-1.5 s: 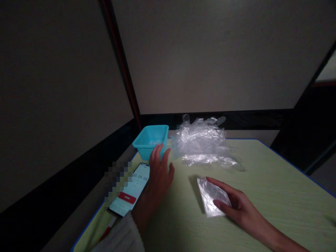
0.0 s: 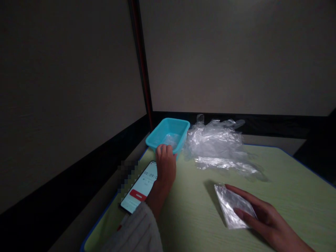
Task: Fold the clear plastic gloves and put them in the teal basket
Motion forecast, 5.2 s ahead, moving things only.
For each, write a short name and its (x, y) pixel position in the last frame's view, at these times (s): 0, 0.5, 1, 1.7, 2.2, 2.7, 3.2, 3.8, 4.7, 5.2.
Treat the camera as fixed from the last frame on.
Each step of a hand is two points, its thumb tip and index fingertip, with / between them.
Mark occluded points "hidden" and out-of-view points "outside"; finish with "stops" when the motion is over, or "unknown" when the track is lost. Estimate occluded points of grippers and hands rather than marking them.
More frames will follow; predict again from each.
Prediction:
teal plastic basket: (169, 136) (194, 135) (229, 164) (253, 197) (253, 199) (258, 200) (261, 200) (260, 199) (256, 196) (258, 197)
clear plastic glove, small square: (234, 206) (260, 191) (333, 177) (264, 185) (232, 186) (225, 183) (226, 183) (225, 182) (222, 184) (221, 185)
left hand: (171, 153)/(174, 152) (185, 161)/(191, 164) (208, 194)/(219, 200) (233, 229)/(236, 236) (229, 229)/(237, 241) (231, 227)/(241, 242) (233, 230)/(242, 243) (230, 224)/(241, 238) (229, 224)/(241, 236) (229, 224)/(240, 236)
right hand: (235, 207)/(223, 187) (258, 192)/(247, 171) (333, 178)/(313, 147) (261, 183)/(250, 180) (244, 191)/(230, 176) (236, 189)/(224, 171) (231, 188)/(220, 171) (230, 187)/(219, 168) (240, 197)/(219, 175) (225, 191)/(217, 187)

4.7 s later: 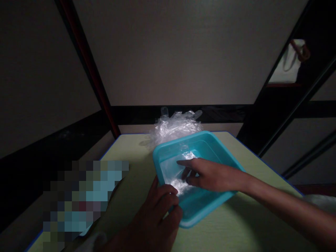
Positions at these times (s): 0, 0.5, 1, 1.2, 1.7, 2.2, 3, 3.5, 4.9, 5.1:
teal plastic basket: (197, 177) (198, 177) (197, 176) (198, 177) (196, 175) (190, 173) (142, 133) (127, 134) (126, 142) (126, 142)
clear plastic glove, small square: (175, 172) (176, 173) (176, 173) (176, 173) (175, 172) (174, 173) (141, 141) (130, 138) hidden hidden
left hand: (171, 211)/(181, 217) (172, 211)/(181, 217) (172, 211)/(181, 219) (172, 211)/(181, 218) (168, 210)/(180, 215) (169, 209)/(179, 215) (144, 158)/(144, 160) (135, 149)/(133, 150) (157, 160)/(156, 148) (170, 171)/(173, 160)
right hand: (189, 180)/(175, 165) (178, 179)/(174, 176) (179, 184)/(168, 177) (180, 184)/(169, 180) (183, 187)/(172, 185) (192, 176)/(181, 174) (192, 167)/(181, 165) (186, 181)/(176, 180) (193, 161)/(192, 150) (191, 164)/(189, 155)

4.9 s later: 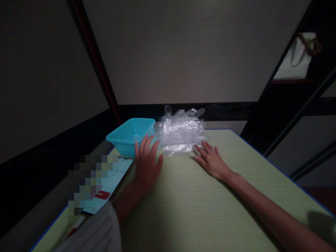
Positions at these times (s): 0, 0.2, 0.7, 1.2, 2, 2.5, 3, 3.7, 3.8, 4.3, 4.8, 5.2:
clear plastic glove: (186, 148) (187, 148) (186, 153) (185, 170) (188, 183) (188, 190) (185, 189) (184, 188) (185, 190) (188, 199) (189, 201) (189, 201)
left hand: (160, 154)/(160, 143) (172, 165)/(176, 155) (172, 171)/(177, 162) (172, 177)/(179, 161) (171, 174)/(176, 178) (169, 172)/(173, 179) (165, 171)/(169, 176) (163, 165)/(166, 159) (164, 165)/(165, 158) (166, 166)/(166, 162) (165, 167)/(166, 161) (170, 163)/(168, 159)
right hand: (194, 156)/(194, 147) (193, 159)/(192, 151) (188, 175)/(182, 167) (183, 207)/(174, 196) (185, 206)/(178, 205) (195, 181)/(184, 178) (196, 182)/(190, 181) (203, 203)/(208, 210) (203, 207)/(209, 212) (212, 249)/(213, 239) (196, 188)/(193, 194) (191, 189)/(182, 187)

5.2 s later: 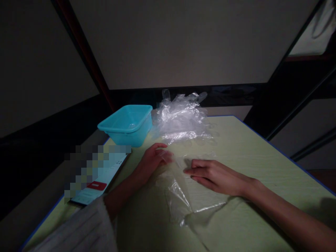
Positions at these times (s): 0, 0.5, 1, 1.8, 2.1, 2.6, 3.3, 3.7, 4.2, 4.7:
clear plastic glove: (191, 190) (190, 188) (191, 185) (193, 181) (190, 176) (189, 173) (185, 181) (184, 196) stops
left hand: (169, 152)/(167, 148) (167, 147)/(170, 155) (158, 156)/(158, 153) (174, 184)/(181, 178) (166, 167)/(170, 171) (147, 156)/(153, 161) (154, 156)/(159, 158) (161, 161)/(167, 162) (167, 166)/(171, 166) (171, 169)/(175, 159)
right hand: (193, 178)/(182, 176) (193, 174)/(183, 169) (194, 172)/(184, 167) (197, 164)/(189, 161) (197, 163)/(189, 160) (197, 163)/(189, 161) (193, 197)/(178, 170) (195, 224)/(172, 189) (187, 190)/(178, 175) (188, 194)/(177, 173)

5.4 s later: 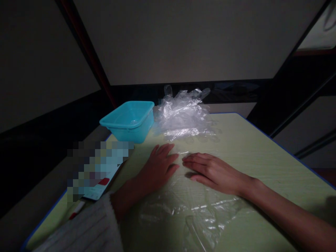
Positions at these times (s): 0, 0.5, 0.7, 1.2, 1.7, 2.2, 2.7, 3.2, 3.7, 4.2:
clear plastic glove: (188, 194) (187, 193) (188, 193) (188, 193) (190, 190) (191, 187) (187, 187) (191, 186) (190, 189) (188, 189)
left hand: (175, 165)/(178, 157) (166, 154)/(162, 147) (171, 155)/(170, 146) (179, 166)/(179, 151) (179, 166)/(174, 149) (179, 161)/(174, 143) (217, 226)/(204, 191) (219, 229)/(203, 186) (178, 194)/(172, 171) (166, 191)/(162, 171)
right hand: (189, 179)/(182, 167) (189, 179)/(182, 167) (187, 175)/(180, 161) (183, 183)/(179, 156) (192, 179)/(188, 152) (201, 167)/(196, 144) (188, 187)/(181, 165) (203, 190)/(198, 163) (196, 180)/(191, 155) (171, 182)/(169, 161)

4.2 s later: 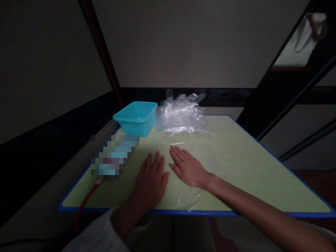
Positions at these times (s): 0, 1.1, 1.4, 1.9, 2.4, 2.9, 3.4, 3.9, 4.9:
clear plastic glove: (183, 172) (188, 170) (188, 169) (188, 163) (188, 163) (188, 162) (188, 162) (189, 162) (181, 160)
left hand: (166, 173)/(163, 159) (188, 215)/(190, 212) (184, 187)/(186, 195) (176, 162)/(177, 166) (172, 161)/(174, 164) (175, 165)/(182, 159) (185, 186)/(189, 164) (185, 189)/(189, 165) (163, 139)/(164, 139)
right hand: (170, 166)/(169, 151) (201, 151)/(197, 142) (203, 149)/(196, 148) (202, 178)/(192, 165) (203, 169)/(196, 160) (209, 164)/(204, 154) (182, 205)/(183, 164) (207, 198)/(208, 163) (183, 162)/(179, 145)

